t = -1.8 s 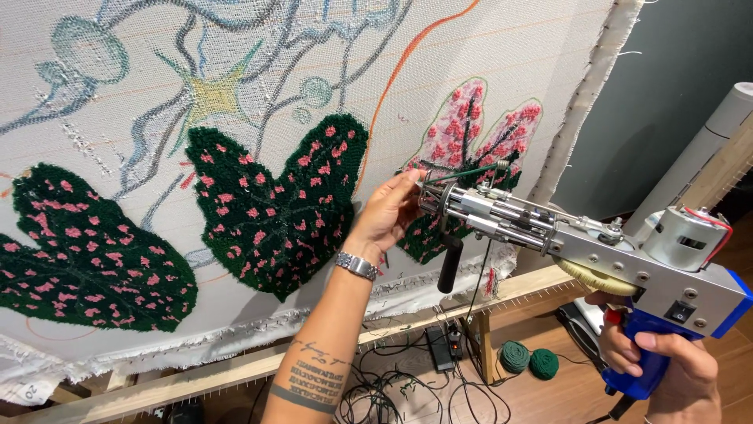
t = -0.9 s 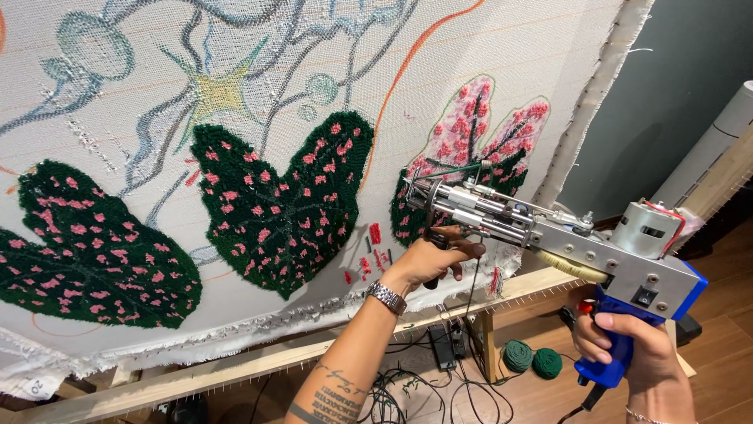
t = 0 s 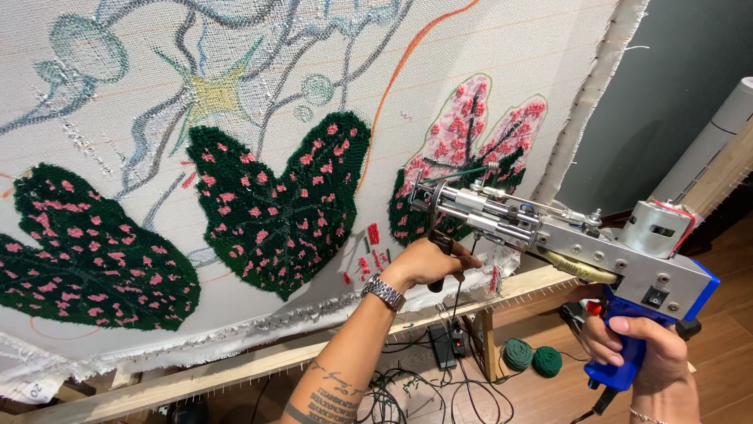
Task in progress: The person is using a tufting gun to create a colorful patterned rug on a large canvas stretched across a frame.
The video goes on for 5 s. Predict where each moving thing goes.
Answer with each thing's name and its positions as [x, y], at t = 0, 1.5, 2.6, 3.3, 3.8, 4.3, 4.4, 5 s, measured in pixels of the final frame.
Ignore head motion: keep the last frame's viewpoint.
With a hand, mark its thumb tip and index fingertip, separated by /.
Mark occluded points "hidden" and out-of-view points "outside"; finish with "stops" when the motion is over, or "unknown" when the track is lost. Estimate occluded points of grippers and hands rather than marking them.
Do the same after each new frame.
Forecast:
silver and blue tufting gun: [585, 253] [544, 245] [539, 245] [513, 243] [515, 242] [518, 234] [518, 234] [567, 247]
left hand: [470, 263]/[478, 264] [468, 244]/[462, 252] [464, 244]/[459, 248] [444, 223]/[443, 231] [446, 223]/[443, 225] [437, 223]/[445, 208] [449, 215]/[450, 211] [478, 233]/[480, 230]
right hand: [618, 320]/[588, 290] [568, 306]/[551, 293] [565, 304]/[551, 288] [512, 294]/[512, 291] [516, 293]/[506, 284] [526, 290]/[519, 280] [525, 292]/[518, 278] [589, 310]/[581, 294]

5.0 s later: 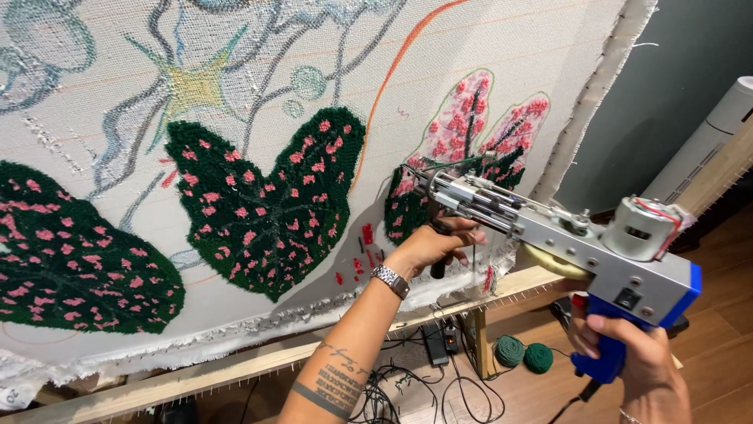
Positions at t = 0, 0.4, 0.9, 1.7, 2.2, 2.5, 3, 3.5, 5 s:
silver and blue tufting gun: [571, 252] [605, 251] [613, 257] [614, 261] [611, 262] [607, 261] [612, 260] [612, 260] [590, 257]
left hand: [478, 236]/[480, 231] [489, 231]/[501, 229] [436, 200]/[449, 204] [412, 206]/[398, 206] [394, 200]/[389, 198] [396, 205]/[386, 204] [417, 218]/[412, 217] [408, 182]/[406, 177] [476, 251]/[480, 228]
right hand: [593, 318]/[584, 300] [628, 327]/[612, 302] [635, 335]/[604, 301] [642, 343]/[613, 290] [638, 345]/[606, 301] [638, 346]/[603, 301] [639, 345]/[600, 303] [643, 349]/[599, 305] [634, 339]/[588, 303]

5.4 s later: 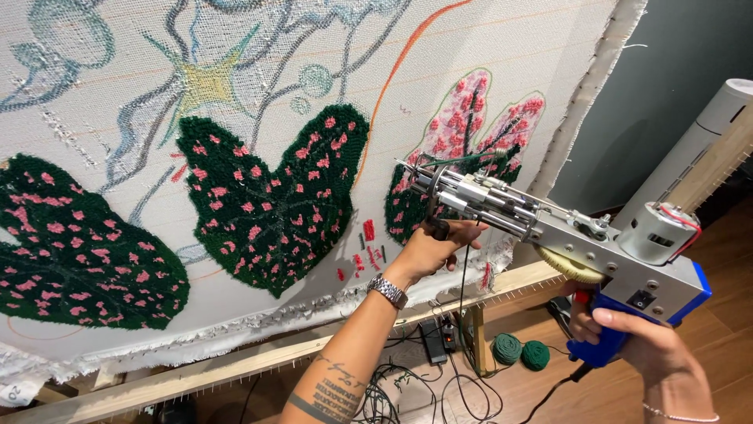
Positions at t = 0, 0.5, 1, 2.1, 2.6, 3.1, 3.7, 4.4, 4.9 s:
silver and blue tufting gun: [582, 249] [580, 246] [565, 244] [551, 238] [528, 234] [510, 237] [514, 230] [567, 236] [593, 237]
left hand: [476, 231]/[486, 228] [472, 238]/[483, 234] [461, 250]/[468, 253] [461, 245]/[463, 249] [460, 229]/[458, 227] [451, 221]/[439, 214] [450, 211]/[446, 207] [471, 222]/[483, 221] [476, 229]/[485, 223]
right hand: [597, 315]/[575, 294] [612, 318]/[579, 289] [603, 314]/[581, 294] [585, 304]/[568, 284] [553, 302]/[533, 282] [528, 304]/[518, 285] [531, 296]/[518, 273] [609, 319]/[586, 292] [623, 312]/[597, 277]

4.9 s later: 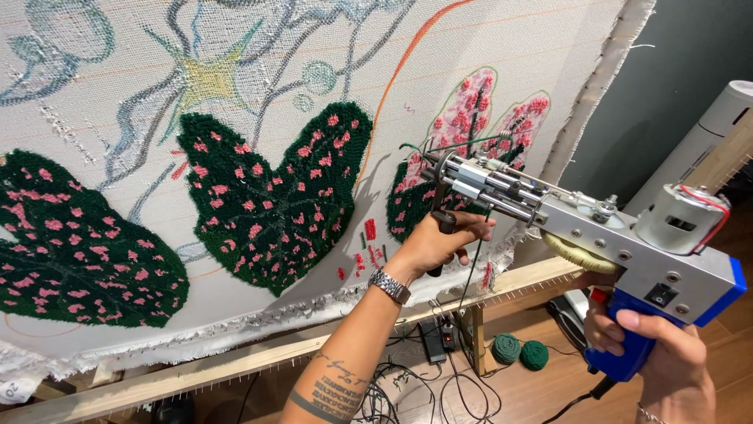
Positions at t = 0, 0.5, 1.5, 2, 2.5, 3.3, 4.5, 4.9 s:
silver and blue tufting gun: [597, 239] [586, 241] [629, 262] [637, 245] [613, 251] [595, 250] [595, 263] [584, 268]
left hand: [479, 229]/[488, 223] [472, 241]/[481, 233] [406, 181]/[415, 185] [399, 181]/[392, 182] [470, 250]/[470, 214] [478, 240]/[486, 243] [464, 264]/[447, 267] [467, 270]/[451, 263]
right hand: [626, 315]/[599, 279] [623, 322]/[588, 269] [673, 347]/[630, 301] [667, 333]/[623, 312] [649, 333]/[599, 304] [641, 327]/[595, 294] [642, 341]/[606, 304] [629, 345]/[598, 315]

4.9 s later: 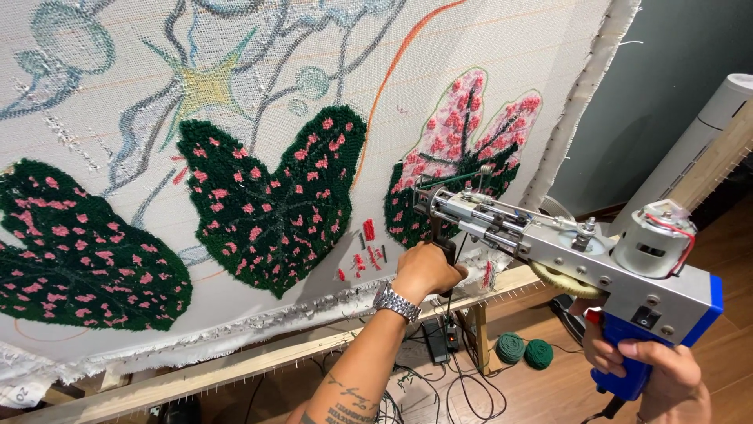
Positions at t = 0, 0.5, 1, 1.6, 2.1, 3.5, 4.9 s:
silver and blue tufting gun: [579, 265] [555, 240] [562, 243] [555, 237] [539, 227] [537, 232] [559, 240]
left hand: [464, 271]/[449, 265] [450, 221]/[457, 237] [458, 218]/[462, 223] [455, 218]/[460, 221] [448, 207]/[456, 218] [450, 215]/[450, 198] [457, 242]/[466, 248]
right hand: [626, 341]/[596, 312] [580, 293]/[580, 279] [586, 282]/[585, 281] [581, 274]/[586, 270] [559, 271]/[556, 275] [550, 278]/[549, 269] [578, 289]/[581, 285]

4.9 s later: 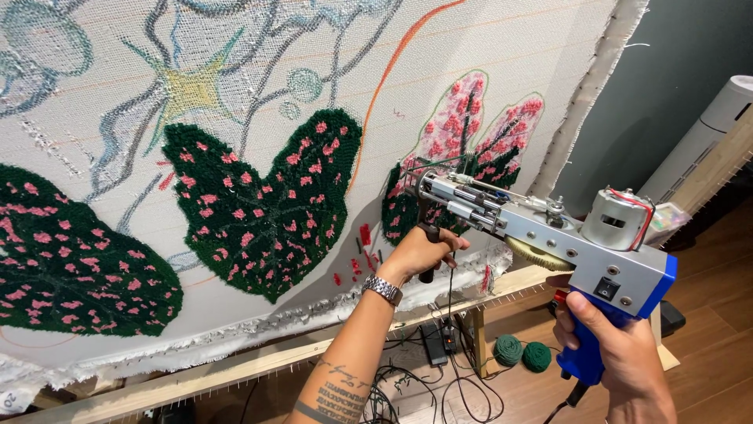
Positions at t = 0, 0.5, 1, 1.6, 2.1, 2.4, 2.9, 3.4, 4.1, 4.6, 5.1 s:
silver and blue tufting gun: [553, 244] [543, 238] [531, 230] [547, 229] [586, 240] [593, 238] [588, 245] [586, 247] [565, 238] [556, 234] [526, 229]
left hand: [450, 245]/[459, 251] [462, 236]/[460, 246] [456, 220]/[453, 214] [464, 217]/[456, 204] [484, 228]/[490, 224] [490, 227]/[487, 213] [479, 237]/[491, 233] [479, 237]/[490, 239] [464, 243]/[467, 249] [467, 241]/[466, 246] [462, 219]/[459, 219]
right hand: [571, 295]/[574, 291] [560, 287]/[559, 281] [540, 275]/[537, 275] [561, 273]/[556, 268] [612, 296]/[614, 285] [618, 291]/[622, 282] [611, 301]/[610, 285] [608, 302]/[604, 288] [585, 291]/[576, 284] [576, 283]/[566, 268] [538, 279]/[538, 278]

